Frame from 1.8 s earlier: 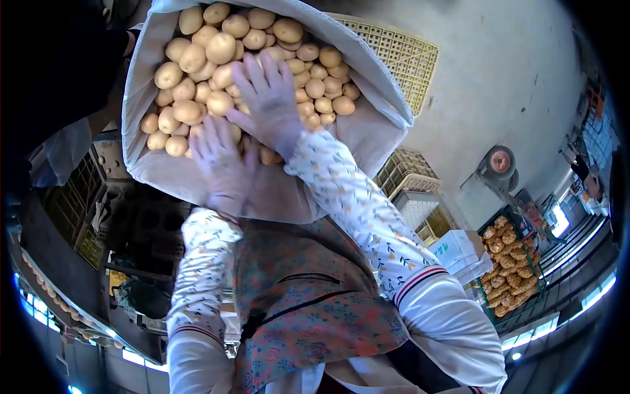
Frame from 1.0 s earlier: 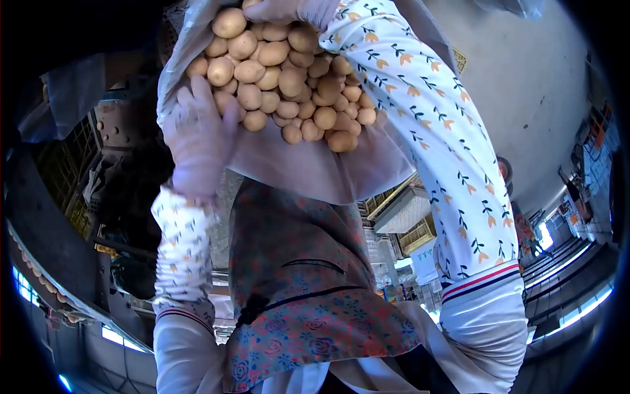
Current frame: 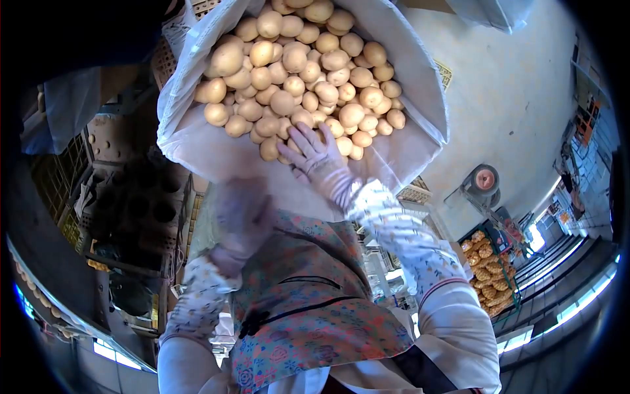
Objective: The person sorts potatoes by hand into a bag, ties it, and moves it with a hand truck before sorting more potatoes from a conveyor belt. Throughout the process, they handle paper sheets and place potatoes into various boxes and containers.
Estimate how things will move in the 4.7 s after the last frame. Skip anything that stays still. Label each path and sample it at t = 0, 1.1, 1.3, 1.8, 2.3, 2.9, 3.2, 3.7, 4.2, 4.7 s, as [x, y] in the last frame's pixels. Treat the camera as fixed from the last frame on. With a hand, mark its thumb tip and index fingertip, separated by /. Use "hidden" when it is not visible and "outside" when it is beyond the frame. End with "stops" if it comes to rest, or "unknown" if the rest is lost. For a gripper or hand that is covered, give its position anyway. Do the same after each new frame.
lined cardboard box of potatoes: [303, 94] [304, 99] [307, 104] [309, 107] [321, 128] [318, 129] [310, 124] [310, 150] [318, 143] [365, 227]
white plastic liner bag: [303, 98] [304, 104] [306, 109] [308, 112] [320, 130] [319, 133] [313, 135] [313, 192] [317, 172] [357, 253]
left hand: [273, 199]/[262, 183] [178, 122]/[166, 113] [182, 130]/[156, 117] [183, 125]/[170, 145] [254, 213]/[249, 208] [241, 111]/[233, 105] [256, 94]/[247, 90] [315, 135]/[308, 132] [319, 131]/[313, 126] [279, 109]/[263, 75]
right hand: [296, 171]/[283, 146] [293, 197]/[293, 173] [363, 200]/[383, 180] [333, 202]/[320, 203] [397, 196]/[388, 193] [408, 94]/[410, 84] [393, 70]/[394, 60] [359, 51]/[359, 46] [341, 74]/[340, 65] [387, 149]/[383, 142]

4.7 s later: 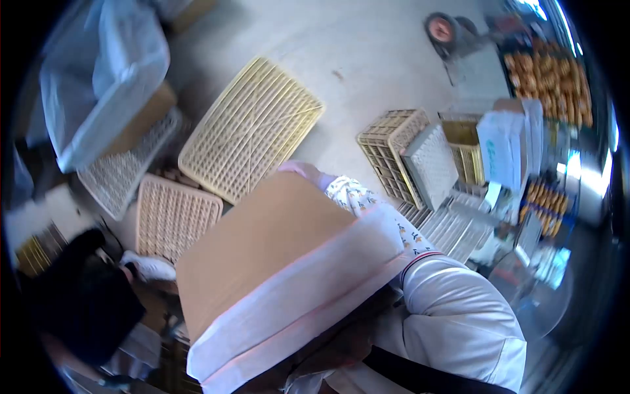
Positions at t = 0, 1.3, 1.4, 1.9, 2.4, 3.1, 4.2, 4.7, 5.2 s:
lined cardboard box of potatoes: [290, 276] [508, 193] [508, 189] [511, 188] stops
white plastic liner bag: [305, 300] [489, 184] [488, 180] [485, 182] stops
handful of potatoes: hidden hidden hidden hidden hidden hidden hidden [507, 125] [547, 136]
left hand: [151, 297]/[145, 285] [482, 145]/[473, 141] [482, 145]/[473, 141] [473, 128]/[463, 127] [477, 85]/[470, 80] [497, 78]/[493, 78] [514, 121]/[506, 120] [512, 125]/[506, 130] [539, 145]/[534, 149]
right hand: [280, 182]/[275, 180] [439, 216]/[439, 210] [434, 217]/[435, 211] [431, 237]/[429, 234] [414, 146]/[409, 138] [494, 162]/[489, 165] [521, 132]/[515, 135] [511, 124]/[505, 127] [554, 137]/[552, 139]

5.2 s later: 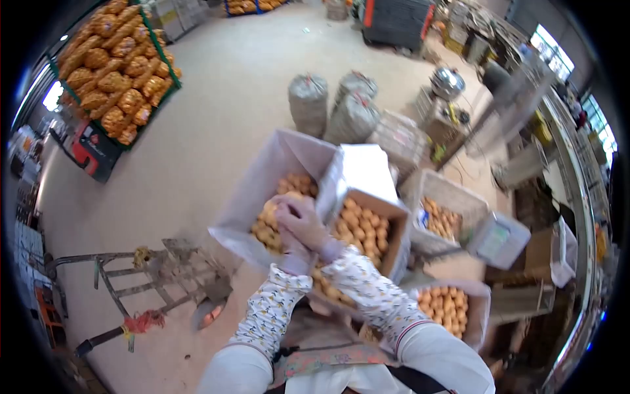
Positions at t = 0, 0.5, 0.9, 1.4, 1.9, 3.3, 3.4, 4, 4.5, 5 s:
handful of potatoes: hidden hidden hidden hidden [270, 209] [426, 365] [424, 364] [416, 368] [417, 364] [396, 349]
left hand: [319, 221]/[327, 217] [333, 228]/[334, 224] [290, 210]/[279, 208] [268, 207]/[279, 221] [264, 195]/[283, 193] [439, 342]/[442, 347] [438, 351]/[439, 345] [436, 366]/[447, 345] [419, 348]/[427, 358] [392, 333]/[404, 340]
right hand: [282, 217]/[282, 203] [429, 319]/[432, 313] [271, 186]/[278, 183] [279, 201]/[294, 197] [269, 202]/[278, 205] [445, 349]/[444, 341] [443, 346]/[442, 339] [439, 349]/[443, 343] [440, 363]/[439, 359] [431, 320]/[442, 314]

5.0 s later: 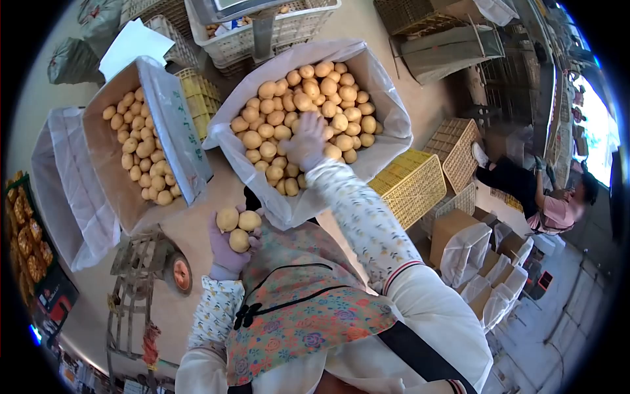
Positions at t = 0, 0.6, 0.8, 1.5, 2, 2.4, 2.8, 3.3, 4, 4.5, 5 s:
handful of potatoes: [238, 227] [229, 210] [236, 208] [253, 230] [69, 261] hidden hidden hidden hidden hidden hidden
single potato: hidden [326, 104] [298, 157] [294, 217] [65, 228] hidden hidden hidden hidden hidden hidden
white paper sheet: hidden hidden hidden hidden hidden hidden hidden hidden [128, 63] [97, 40] [251, 94]
white paper sheet: hidden hidden hidden hidden hidden hidden hidden hidden [138, 58] [113, 32] [243, 80]
left hand: [214, 211]/[241, 206] [199, 193]/[234, 189] [207, 194]/[243, 187] [219, 216]/[264, 201] [63, 262]/[62, 243] [81, 218]/[70, 213] [184, 190]/[180, 175] [102, 157]/[84, 148] [99, 147]/[84, 137] [101, 139]/[77, 140] [226, 145]/[216, 130]
right hand: [289, 135]/[299, 116] [318, 108]/[336, 105] [295, 160]/[304, 140] [293, 232]/[299, 197] [249, 236]/[252, 194] [274, 229]/[277, 216] [302, 229]/[302, 219] [212, 122]/[215, 115] [156, 51]/[171, 38] [129, 27]/[124, 15] [373, 112]/[372, 92]

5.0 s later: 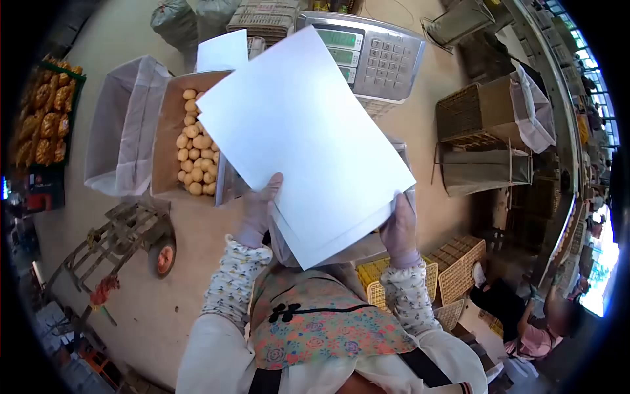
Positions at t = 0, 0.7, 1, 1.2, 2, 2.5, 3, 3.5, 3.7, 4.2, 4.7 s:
white plastic liner bag: [345, 251] [345, 251] [345, 251] [345, 251] [345, 251] [331, 197] [338, 200] [342, 203] [335, 204] [340, 208] [334, 213]
white paper sheet: [305, 153] [169, 181] [162, 190] [166, 197] [318, 203] [336, 202] [340, 204] stops
white paper sheet: [303, 138] [186, 83] [243, 20] [226, 57] stops
left hand: [272, 179]/[269, 165] [145, 184]/[149, 179] [139, 212]/[139, 206] [151, 221]/[147, 216] [306, 247]/[300, 236] [257, 181]/[266, 180] [272, 241]/[271, 233] [336, 186]/[328, 172] [330, 228]/[335, 209] [334, 229]/[337, 203] [287, 252]/[279, 244]
right hand: [383, 203]/[388, 188] [260, 92]/[256, 91] [259, 53]/[261, 50] [250, 66]/[250, 68] [370, 202]/[374, 193] [322, 222]/[327, 195] [344, 192]/[345, 196] [483, 300]/[481, 293] [487, 249]/[489, 240] [402, 288]/[400, 288] [398, 244]/[394, 250]

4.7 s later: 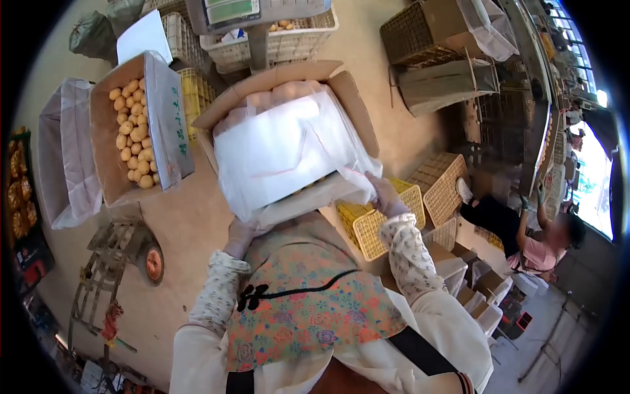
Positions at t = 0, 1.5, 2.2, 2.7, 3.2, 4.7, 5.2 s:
lined cardboard box of potatoes: [287, 146] [281, 139] [208, 211] stops
white plastic liner bag: [290, 158] [252, 141] [252, 141] [252, 141] [252, 141] hidden hidden
green metal hand truck: [110, 276] [110, 276] [110, 276] [110, 276] [100, 285] [105, 277] [103, 285]
left hand: [249, 212]/[240, 207] [238, 193]/[234, 197] [157, 344]/[154, 345] [163, 375]/[161, 375] [106, 378]/[101, 381] [59, 331]/[54, 329] outside
right hand: [365, 172]/[363, 179] [366, 132]/[373, 128] [187, 306]/[180, 304] [112, 337]/[113, 339] [99, 367]/[99, 366] [102, 377]/[103, 378] [119, 390]/[117, 388]

